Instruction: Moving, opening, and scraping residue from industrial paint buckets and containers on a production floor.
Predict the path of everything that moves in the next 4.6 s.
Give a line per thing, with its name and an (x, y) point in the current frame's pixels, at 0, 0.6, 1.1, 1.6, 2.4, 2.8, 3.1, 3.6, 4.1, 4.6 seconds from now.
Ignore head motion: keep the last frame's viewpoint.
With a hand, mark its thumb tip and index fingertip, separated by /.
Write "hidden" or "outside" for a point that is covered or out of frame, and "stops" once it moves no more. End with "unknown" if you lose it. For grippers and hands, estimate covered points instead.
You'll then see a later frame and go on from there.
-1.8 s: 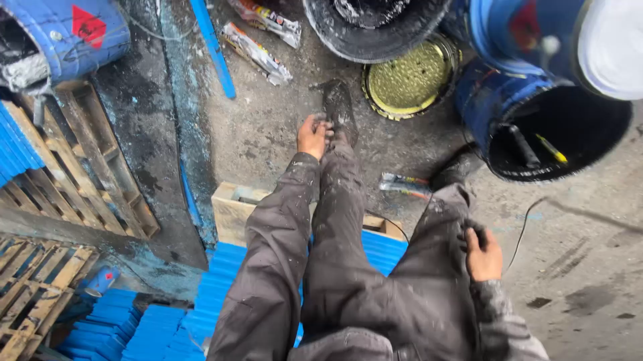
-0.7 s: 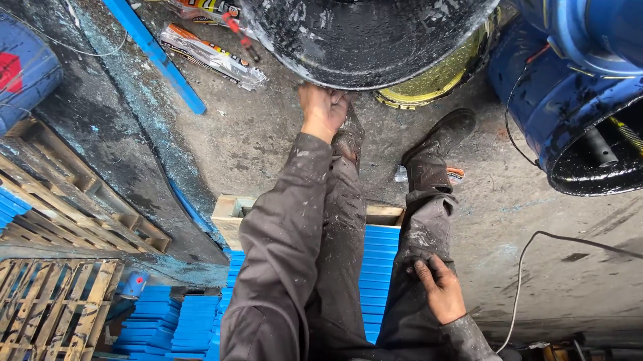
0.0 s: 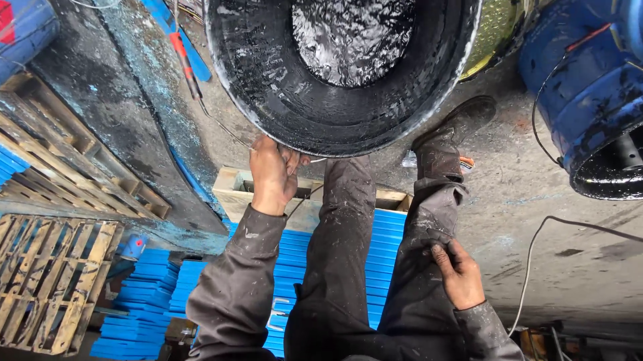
blue paint-streaked bucket with red handle grip: (342, 58) (337, 68) (335, 110) (353, 138) (371, 116) (365, 100) (370, 89) (351, 107) (348, 121) (358, 130)
left hand: (273, 128)/(280, 146) (270, 130)/(280, 142) (268, 157)/(275, 174) (293, 157)/(305, 170) (343, 167)/(335, 157) (280, 134)/(277, 132) (276, 135)/(276, 129) (246, 184)/(243, 178) (230, 200)/(224, 203) (230, 206)/(224, 213)
right hand: (435, 249)/(434, 238) (468, 315)/(451, 295) (547, 324)/(543, 300) (495, 304)/(492, 278) (342, 200)/(344, 175) (326, 173)/(336, 161) (319, 185)/(334, 173) (316, 222)/(327, 208) (319, 231)/(332, 222) (328, 231)/(340, 223)

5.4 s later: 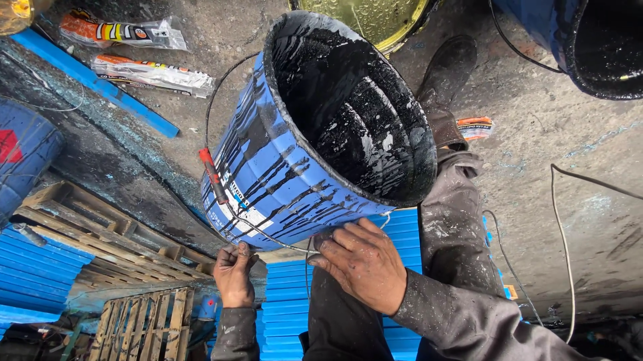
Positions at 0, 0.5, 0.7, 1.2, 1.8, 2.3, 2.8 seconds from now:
blue paint-streaked bucket with red handle grip: (316, 135) (315, 134) (317, 135) (315, 129) (299, 150) (258, 167) (258, 165)
left hand: (241, 247)/(239, 250) (244, 246)/(240, 248) (244, 247)/(240, 251) (236, 237)/(232, 233) (222, 202)/(220, 194) (160, 284)/(175, 245) (205, 265)/(197, 259)
right hand: (315, 266)/(324, 250) (318, 263)/(326, 246) (322, 261)/(329, 242) (315, 270)/(322, 250) (262, 310)/(258, 262) (254, 317)/(245, 271) (260, 313)/(245, 267)

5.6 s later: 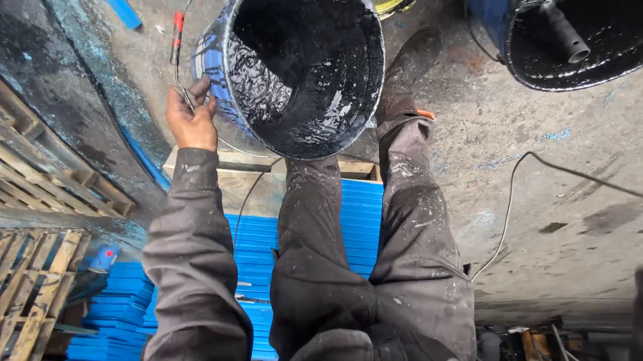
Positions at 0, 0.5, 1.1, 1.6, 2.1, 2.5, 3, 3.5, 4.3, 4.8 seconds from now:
blue paint-streaked bucket with red handle grip: (293, 70) (296, 98) (284, 108) (298, 110) (296, 112) (291, 108) (301, 109) stops
yellow-handled scraper: hidden (337, 107) (281, 84) (279, 90) (278, 96) (277, 101) (268, 98) (259, 94) (272, 94) (268, 68)
left hand: (204, 104)/(196, 88) (197, 95)/(184, 74) (193, 109)/(177, 89) (199, 115)/(190, 103) (194, 114)/(181, 98) (194, 116)/(181, 101) (191, 113)/(184, 103) (193, 117)/(181, 110) (196, 121)/(185, 114) (201, 124)/(189, 115)

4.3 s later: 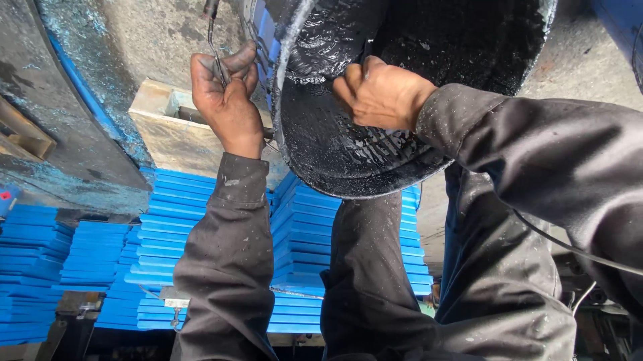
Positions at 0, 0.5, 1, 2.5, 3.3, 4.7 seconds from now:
blue paint-streaked bucket with red handle grip: (400, 85) (400, 84) (394, 83) (395, 91) (397, 100) (390, 98)
yellow-handled scraper: (362, 55) (356, 10) (352, 41) (322, 57) (346, 84) hidden
right hand: (367, 102)/(374, 86) (376, 44)/(365, 2) (381, 68)/(372, 44) (362, 83)/(339, 59) (381, 100)/(367, 77) (377, 40)/(377, 33)

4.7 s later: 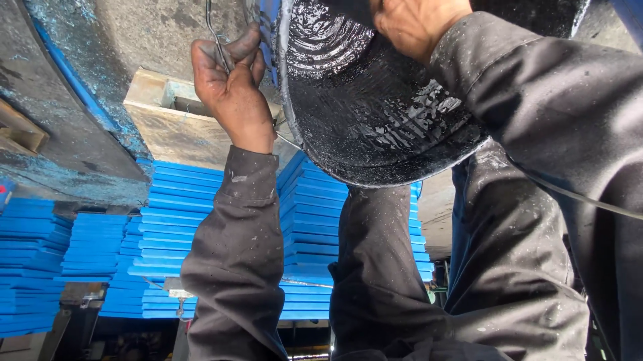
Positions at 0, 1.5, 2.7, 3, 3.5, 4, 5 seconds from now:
blue paint-streaked bucket with red handle grip: (412, 80) (414, 64) (415, 56) (413, 48) (418, 51) (415, 31) (418, 43)
yellow-handled scraper: hidden (384, 9) hidden (377, 17) (309, 2) (368, 25) (381, 43)
right hand: (395, 18)/(393, 11) (431, 28)/outside outside (402, 27)/(396, 12) (347, 20)/outside (394, 26)/(393, 19) (412, 60)/(391, 48)

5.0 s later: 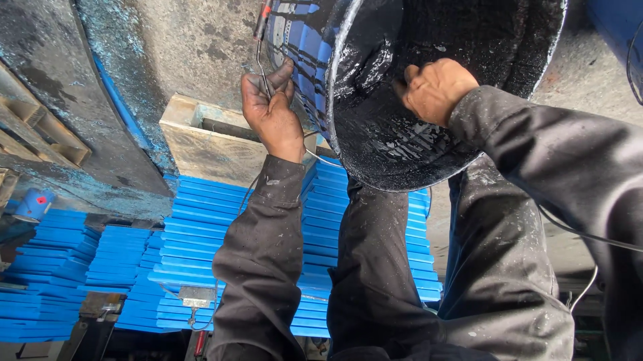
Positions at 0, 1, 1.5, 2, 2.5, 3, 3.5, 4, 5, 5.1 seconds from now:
blue paint-streaked bucket with red handle grip: (424, 82) (403, 81) (404, 108) (371, 149) (385, 123) (389, 119) (415, 102) outside outside outside
yellow-handled scraper: (393, 79) (404, 94) (430, 104) (451, 132) (450, 119) (443, 134) (494, 122) outside outside outside
left hand: (282, 89)/(273, 81) (295, 109)/(295, 91) (295, 125)/(296, 114) (292, 141)/(288, 136) (296, 137)/(295, 125) (296, 140)/(291, 115) (335, 142)/(331, 116) outside outside outside
right hand: (420, 94)/(402, 83) (441, 108)/(416, 84) (467, 129)/(444, 100) (492, 157)/(463, 125) (480, 148)/(456, 117) (469, 164)/(449, 132) (519, 154)/(503, 117) outside outside outside

